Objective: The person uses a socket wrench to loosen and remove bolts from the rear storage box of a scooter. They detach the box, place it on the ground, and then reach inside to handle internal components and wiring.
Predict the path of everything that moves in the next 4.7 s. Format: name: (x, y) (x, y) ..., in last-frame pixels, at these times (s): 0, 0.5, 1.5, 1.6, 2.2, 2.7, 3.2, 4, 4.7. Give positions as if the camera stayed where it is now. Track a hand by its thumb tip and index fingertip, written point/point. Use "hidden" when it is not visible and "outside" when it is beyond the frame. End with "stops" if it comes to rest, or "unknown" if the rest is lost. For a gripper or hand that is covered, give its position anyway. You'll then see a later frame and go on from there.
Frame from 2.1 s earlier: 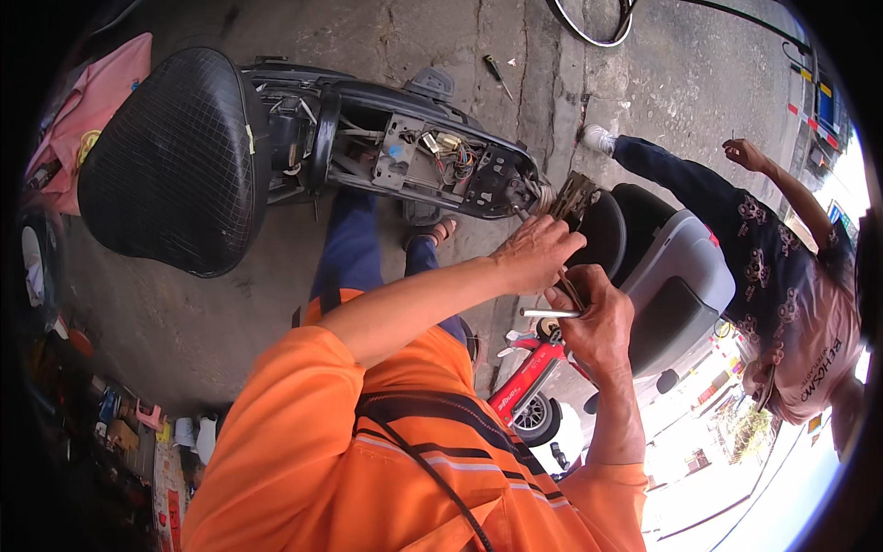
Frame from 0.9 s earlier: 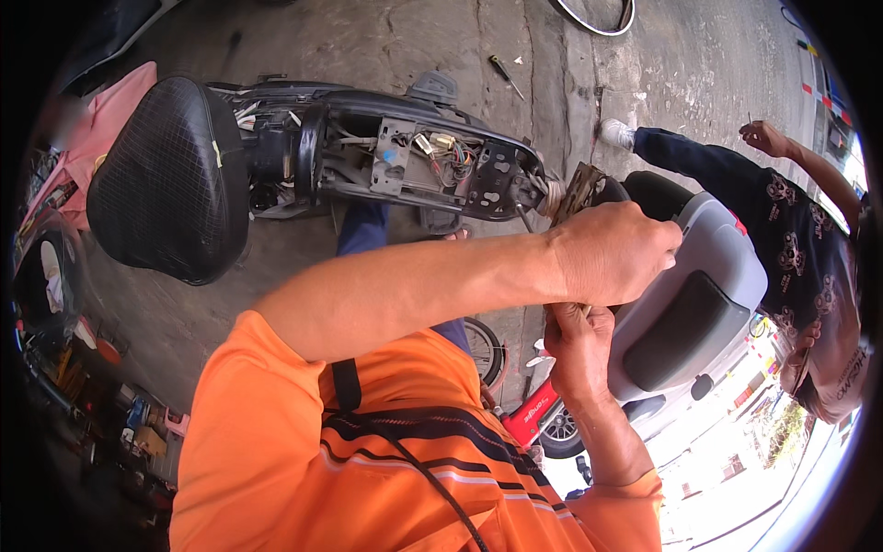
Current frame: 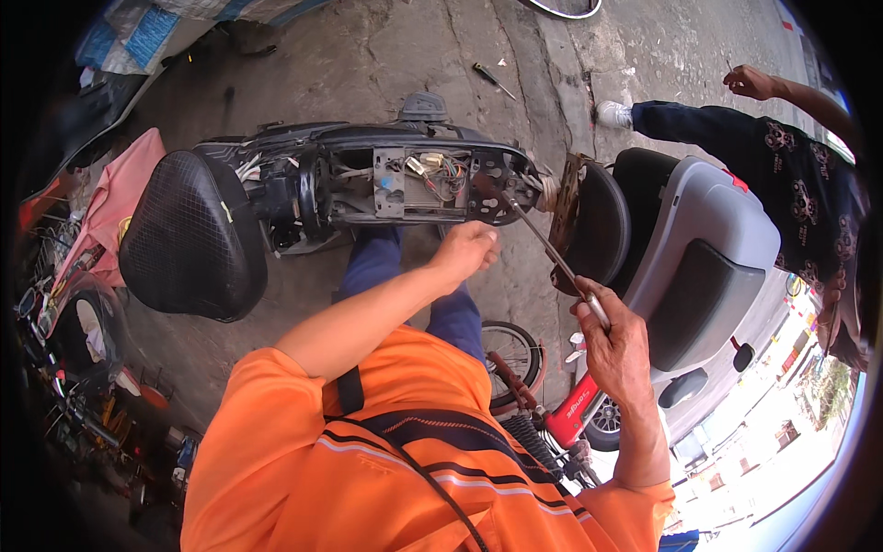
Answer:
metal T-handle socket wrench: (555, 257) (556, 241) (582, 212) (582, 218) (539, 210) (547, 218) (532, 204) (558, 234) (574, 261)
left hand: (491, 232)/(497, 233) (523, 205)/(534, 210) (536, 190)/(548, 196) (540, 190)/(551, 196) (546, 252)/(558, 240) (594, 275)/(588, 257) (637, 227)/(630, 210) (620, 122)/(617, 131) (559, 218)/(564, 224)
right hand: (587, 321)/(581, 282) (590, 297)/(582, 262) (624, 246)/(591, 218) (625, 253)/(592, 225) (584, 267)/(579, 239) (595, 275)/(599, 249) (580, 267)/(585, 247) (567, 254)/(558, 244) (591, 308)/(585, 281)

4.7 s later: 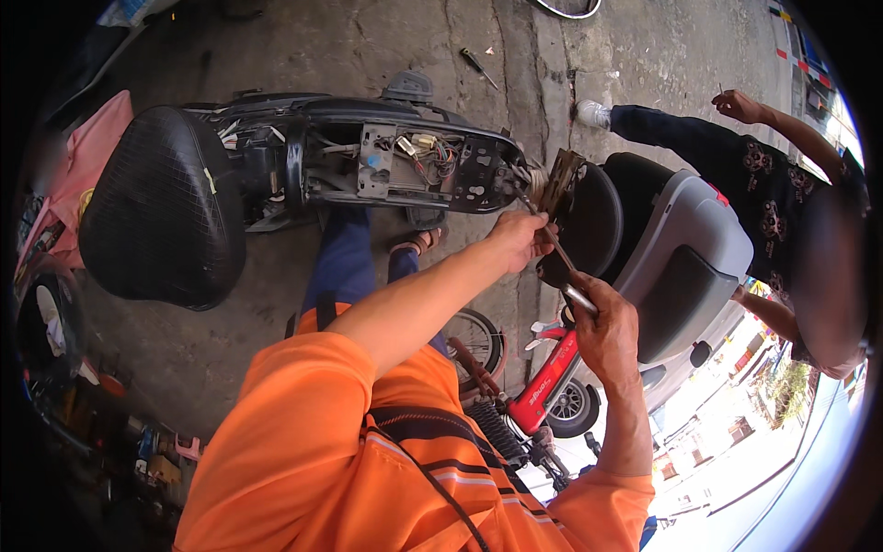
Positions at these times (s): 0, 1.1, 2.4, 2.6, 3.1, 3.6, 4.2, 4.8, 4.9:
metal T-handle socket wrench: (561, 255) (568, 227) (607, 219) (609, 214) (601, 211) (603, 199) (589, 217) (590, 235) (594, 237)
left hand: (545, 212)/(549, 218) (611, 295)/(614, 262) (501, 207)/(506, 199) (512, 200)/(520, 187) (500, 208)/(512, 196) (519, 198)/(529, 180) (521, 196)/(534, 180) (518, 156)/(516, 147) (522, 154)/(515, 142)
right hand: (581, 303)/(577, 277) (594, 278)/(602, 261) (657, 264)/(652, 217) (656, 241)/(655, 207) (661, 232)/(660, 206) (668, 225)/(668, 201) (662, 268)/(658, 216) (640, 281)/(647, 221) (637, 281)/(645, 221)

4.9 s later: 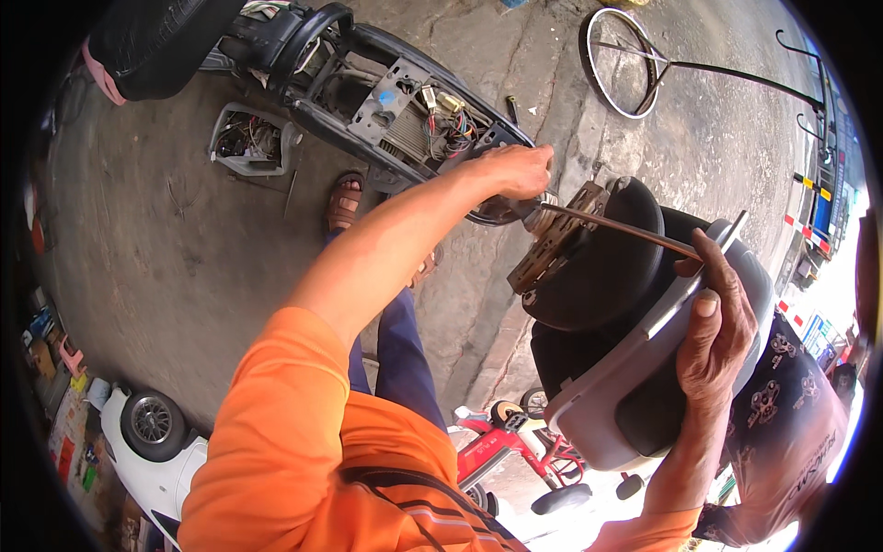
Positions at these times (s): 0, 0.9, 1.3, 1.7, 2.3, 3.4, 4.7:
metal T-handle socket wrench: (642, 233) (641, 245) (639, 234) (623, 263) (614, 248) (623, 243) (614, 251)
left hand: (546, 174)/(540, 164) (549, 197)/(534, 196) (553, 195)/(542, 190) (554, 194)/(552, 187) (523, 201)/(545, 192) (519, 198)/(545, 191) (522, 196)/(540, 197)
right hand: (704, 291)/(704, 233) (655, 303)/(678, 254) (649, 314)/(678, 260) (648, 318)/(677, 289) (650, 331)/(681, 269) (632, 309)/(675, 269) (655, 317)/(673, 305)

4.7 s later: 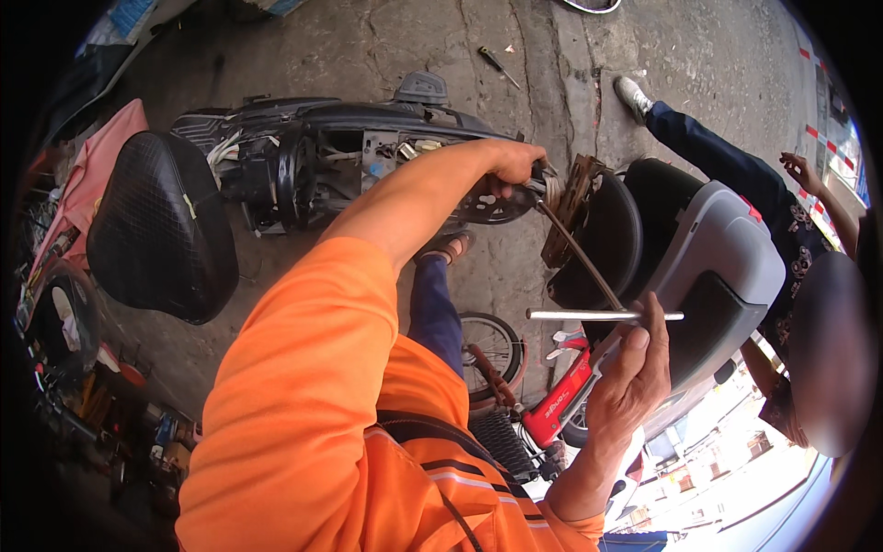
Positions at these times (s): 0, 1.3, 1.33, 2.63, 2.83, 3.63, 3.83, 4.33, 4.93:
metal T-handle socket wrench: (590, 269) (611, 301) (613, 291) (628, 164) (623, 205) (626, 215) (586, 196) (613, 234) (623, 258)
left hand: (525, 181)/(543, 168) (580, 287)/(617, 266) (585, 289)/(618, 269) (573, 241)/(586, 221) (601, 209)/(588, 188) (593, 206)/(587, 195) (594, 220)/(584, 207) (589, 231)/(586, 218) (612, 263)/(607, 252)
right hand: (627, 321)/(648, 301) (619, 324)/(652, 293) (624, 310)/(660, 279) (617, 202)/(612, 193) (540, 199)/(550, 200) (524, 277)/(537, 266) (581, 305)/(589, 297) (522, 249)/(534, 241) (631, 333)/(625, 326)

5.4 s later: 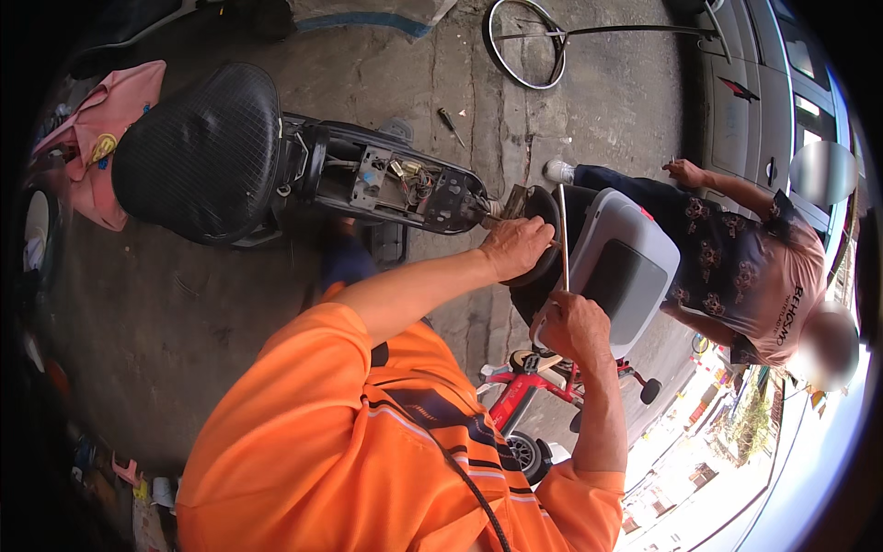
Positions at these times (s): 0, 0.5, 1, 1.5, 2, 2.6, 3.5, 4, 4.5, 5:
metal T-handle socket wrench: (559, 244) (549, 255) (549, 242) (541, 250) (550, 244) (541, 252) (470, 353) (448, 396) (444, 393) (444, 387)
left hand: (537, 243)/(531, 237) (536, 247)/(534, 244) (533, 239)/(531, 235) (530, 241)/(528, 237) (530, 239)/(530, 235) (524, 248)/(524, 243) (463, 210)/(466, 206) (455, 206)/(461, 199) (450, 203)/(451, 197) (452, 204)/(453, 198)
right hand: (549, 295)/(546, 282) (572, 272)/(567, 255) (578, 254)/(573, 230) (552, 278)/(536, 250) (585, 281)/(580, 258) (550, 258)/(553, 246) (490, 390)/(489, 382) (452, 414)/(453, 408) (446, 407)/(442, 406) (449, 404)/(445, 407)

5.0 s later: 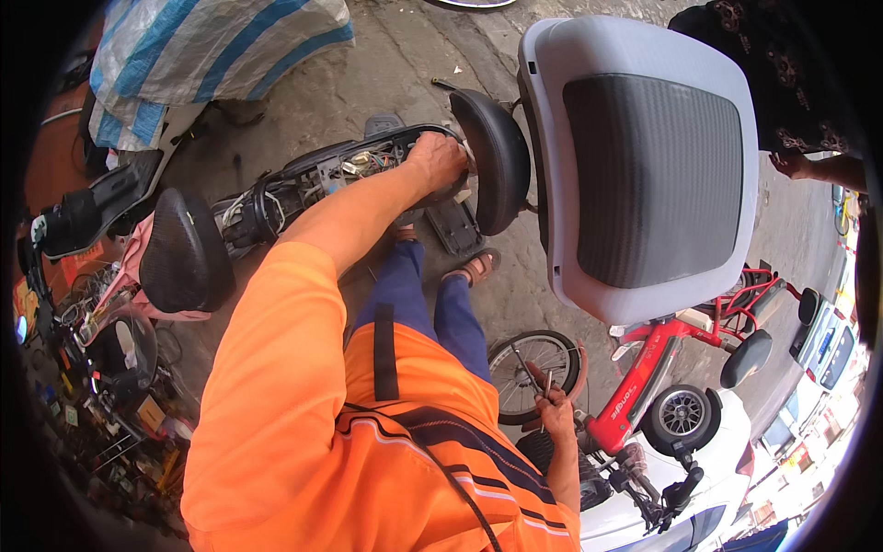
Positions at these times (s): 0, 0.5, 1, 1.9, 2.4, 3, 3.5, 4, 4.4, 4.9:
metal T-handle socket wrench: (533, 377) (524, 369) (518, 357) (517, 351) (515, 347) (512, 346) (509, 345) stops
right hand: (539, 397)/(537, 400) (529, 393)/(528, 395) (522, 382)/(523, 385) (523, 373)/(523, 375) (523, 370)/(523, 373) (517, 370)/(519, 373) (514, 367)/(516, 371) stops

